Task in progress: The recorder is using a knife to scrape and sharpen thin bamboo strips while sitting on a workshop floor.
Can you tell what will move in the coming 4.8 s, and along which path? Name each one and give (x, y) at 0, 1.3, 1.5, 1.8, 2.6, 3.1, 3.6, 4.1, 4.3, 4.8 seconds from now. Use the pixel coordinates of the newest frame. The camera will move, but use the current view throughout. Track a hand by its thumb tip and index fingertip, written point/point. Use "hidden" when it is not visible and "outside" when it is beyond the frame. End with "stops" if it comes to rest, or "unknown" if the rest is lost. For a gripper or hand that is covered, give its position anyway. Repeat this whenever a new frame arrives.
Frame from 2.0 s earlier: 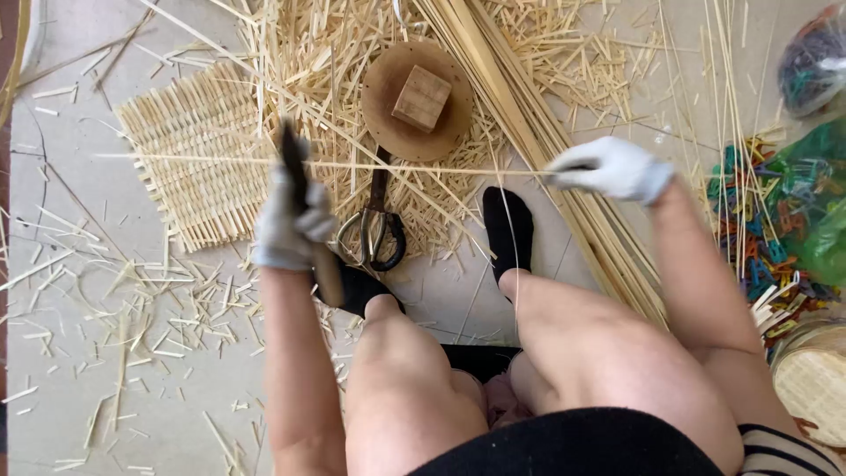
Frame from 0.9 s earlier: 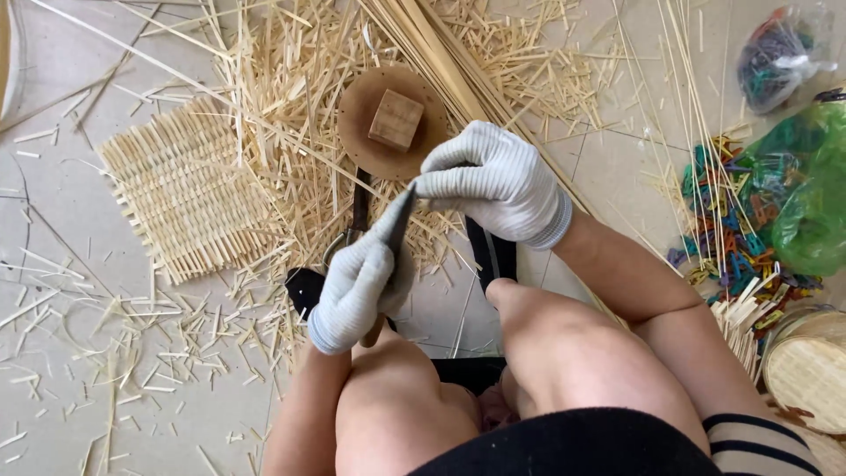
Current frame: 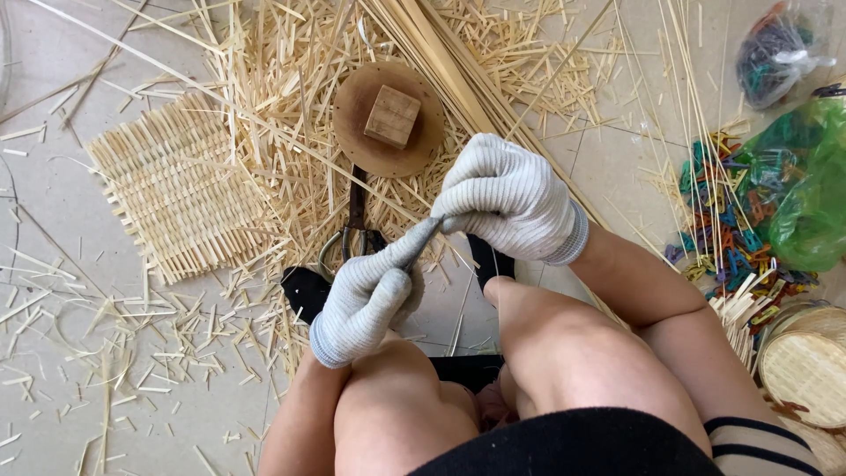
dark-bladed knife with wooden handle: (400, 268) (407, 224) (364, 210) (398, 222) (346, 210) (400, 221) (399, 224) (421, 220) (413, 238) (384, 244)
long thin bamboo strip: (535, 106) (436, 140) (398, 124) (366, 116) (324, 104) (285, 85) (279, 83) (285, 76) (321, 77) (604, 91)
left hand: (403, 275)/(427, 226) (374, 155)/(408, 185) (351, 149)/(387, 130) (362, 168)/(400, 152) (339, 158)/(375, 160) (359, 153)/(398, 185) (388, 147)/(428, 138) (409, 155)/(428, 168) (425, 178)/(433, 141) (405, 189)/(395, 153)
right hand: (440, 236)/(439, 215) (445, 139)/(425, 120) (447, 137)/(434, 118) (455, 144)/(435, 124) (457, 144)/(443, 124) (457, 143)/(443, 129) (453, 148)/(445, 128) (460, 146)/(449, 124) (452, 141)/(455, 106) (568, 87)/(591, 76)

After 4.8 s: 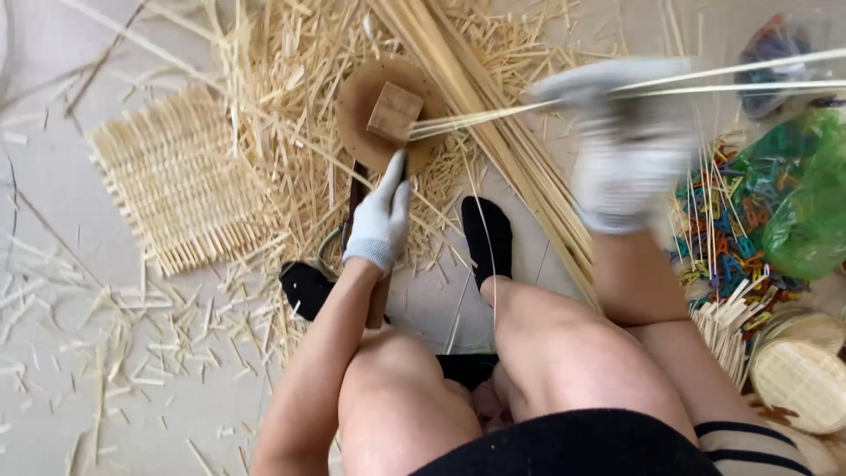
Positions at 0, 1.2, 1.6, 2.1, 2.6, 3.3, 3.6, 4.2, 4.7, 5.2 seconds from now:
dark-bladed knife with wooden handle: (387, 238) (427, 258) (368, 213) (246, 216) (237, 227) (243, 251) (244, 247) (249, 252) (332, 249) (308, 237)
long thin bamboo strip: (621, 90) (452, 195) (472, 158) (561, 116) (585, 142) (529, 146) (534, 138) (698, 130) hidden hidden
long flat bamboo strip: (268, 115) (268, 115) (268, 115) (268, 115) (268, 115) (268, 115) (268, 115) (268, 115) (268, 115) (320, 183)
left hand: (411, 184)/(401, 147) (455, 217)/(467, 192) (349, 163)/(380, 180) (192, 190)/(220, 143) (179, 203)/(223, 171) (185, 219)/(232, 190) (188, 222)/(221, 190) (189, 227)/(222, 192) (298, 204)/(324, 190) (276, 200)/(307, 200)
right hand: (585, 85)/(608, 74) (536, 229)/(532, 222) (572, 180)/(571, 172) (597, 119)/(604, 111) (617, 140)/(610, 133) (594, 153)/(591, 141) (589, 145)/(590, 130) (701, 134)/(708, 117) (423, 229)/(420, 209) (472, 246)/(464, 235)

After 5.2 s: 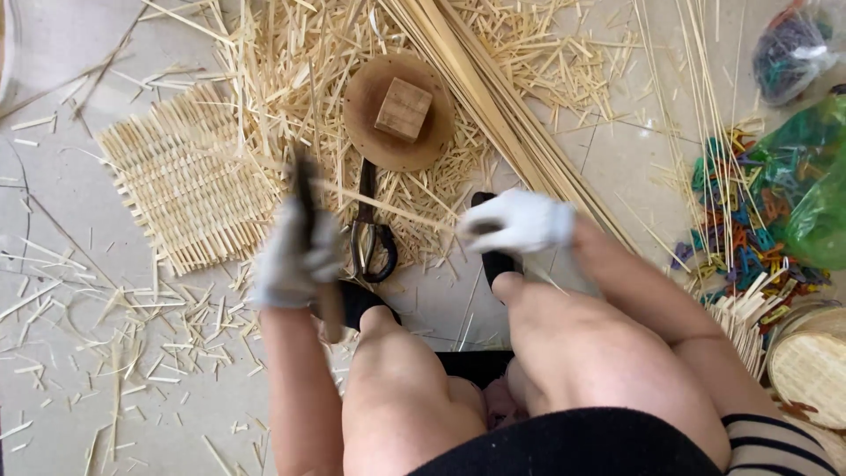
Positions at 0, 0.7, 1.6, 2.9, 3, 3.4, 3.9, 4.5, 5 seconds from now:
dark-bladed knife with wooden handle: (312, 238) (320, 235) (402, 277) (414, 273) (413, 267) (330, 227) (380, 237) (392, 223) (384, 221)
long flat bamboo strip: (324, 185) (547, 147) (525, 134) (535, 131) (538, 128) (502, 184) (477, 179) (430, 163) (393, 159)
left hand: (279, 201)/(310, 201) (295, 196)/(341, 201) (400, 284)/(430, 229) (420, 276)/(444, 231) (415, 270)/(441, 223) (263, 199)/(363, 155) (330, 197)/(389, 205) (343, 159)/(393, 154) (320, 154)/(369, 141)
right hand: (477, 245)/(468, 233) (513, 164)/(513, 139) (456, 245)/(447, 219) (452, 244)/(448, 222) (449, 236)/(443, 216) (457, 184)/(418, 152) (450, 175)/(416, 147) (439, 150)/(416, 125) (436, 159)/(415, 136)

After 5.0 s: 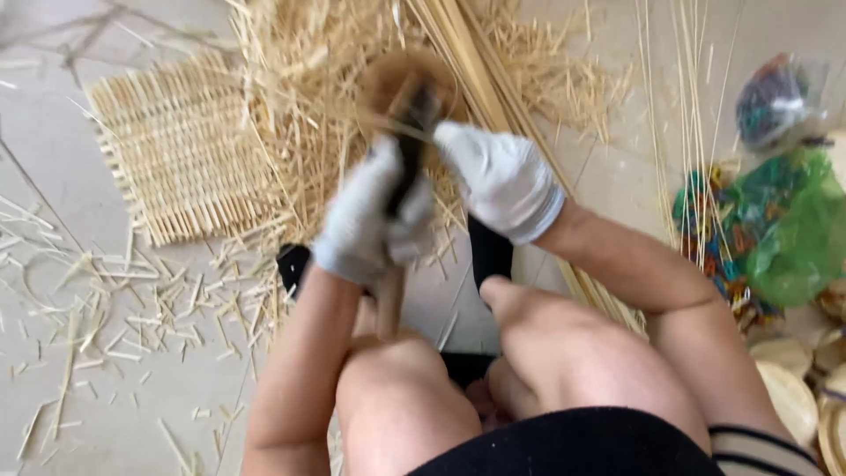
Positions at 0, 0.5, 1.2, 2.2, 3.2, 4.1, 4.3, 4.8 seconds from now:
dark-bladed knife with wooden handle: (400, 209) (351, 180) (365, 178) (437, 211) (411, 236) (409, 196) (402, 200) (424, 203)
long flat bamboo strip: (443, 143) (390, 116) (353, 99) (282, 80) (422, 99) (356, 92) (438, 92) (460, 118)
thin split bamboo strip: hidden hidden hidden hidden hidden hidden (379, 111) (356, 124)
left hand: (346, 131)/(396, 125) (333, 119)/(383, 125) (355, 114)/(395, 116) (422, 142)/(446, 201) (433, 178)/(453, 189) (444, 174)/(443, 161) (423, 166)/(429, 160) (452, 171)/(458, 175)
right hand: (457, 155)/(442, 127) (470, 151)/(460, 131) (478, 151)/(463, 124) (466, 151)/(463, 140) (514, 189)/(510, 180) (460, 201)/(454, 192) (457, 165)/(454, 166) (454, 226)/(453, 233)

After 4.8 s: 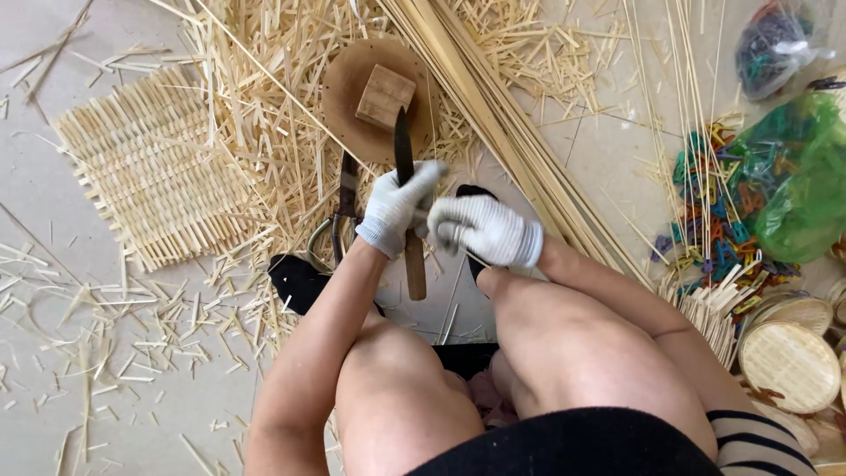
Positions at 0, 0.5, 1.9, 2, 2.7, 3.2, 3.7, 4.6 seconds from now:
dark-bladed knife with wooden handle: (408, 202) (20, 327) (327, 220) (305, 217) (356, 238) (311, 236) (379, 226) (337, 234)
long flat bamboo strip: (430, 112) (382, 103) (180, 155) (235, 180) (317, 198) (297, 184) (375, 193) (358, 205)
left hand: (431, 167)/(440, 169) (211, 247)/(216, 253) (325, 185)/(316, 164) (305, 181)/(294, 160) (360, 196)/(358, 172) (295, 186)/(293, 173) (392, 205)/(391, 180) (338, 196)/(328, 185)
right hand: (438, 224)/(438, 232) (470, 189)/(456, 187) (480, 208)/(479, 220) (496, 200)/(492, 210) (426, 203)/(414, 204) (479, 180)/(472, 168) (417, 197)/(413, 198) (431, 210)/(423, 210)

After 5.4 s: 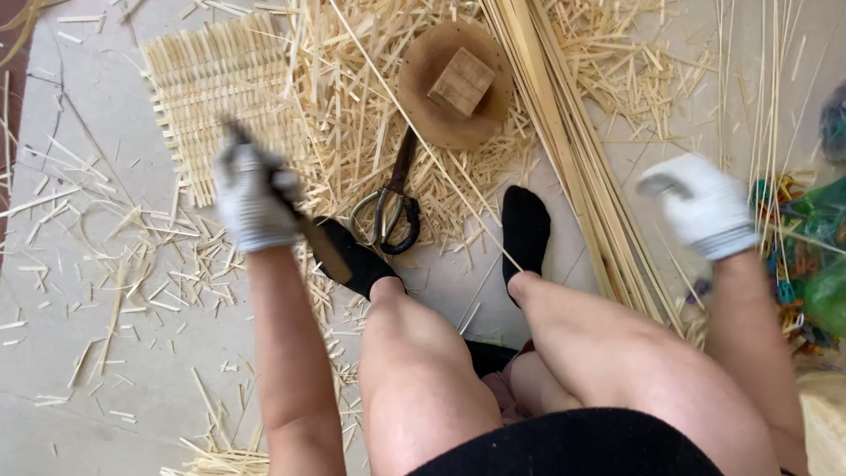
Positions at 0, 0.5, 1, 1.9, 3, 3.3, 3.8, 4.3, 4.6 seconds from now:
dark-bladed knife with wooden handle: (288, 205) (316, 248) (381, 216) (434, 217) (460, 256) (460, 260) (381, 213) (395, 192) (463, 202)
long flat bamboo strip: (780, 231) outside stops
thin split bamboo strip: (410, 123) (410, 123) (366, 140) (750, 134) (831, 123) outside (730, 164) (682, 137) (538, 111)
left hand: (244, 144)/(244, 143) (285, 185)/(298, 183) (364, 172)/(387, 183) (427, 189)/(461, 169) (464, 263)/(494, 208) (459, 264)/(489, 217) (334, 180)/(401, 133) (357, 130)/(404, 166) (440, 140)/(493, 127)
right hand: (666, 186)/(649, 177) (544, 174)/(552, 145) (561, 204)/(546, 196) (497, 175)/(493, 150) (524, 217)/(529, 199) (523, 231)/(530, 214) (550, 143)/(532, 133) (534, 112)/(526, 91) (522, 117)/(514, 102)

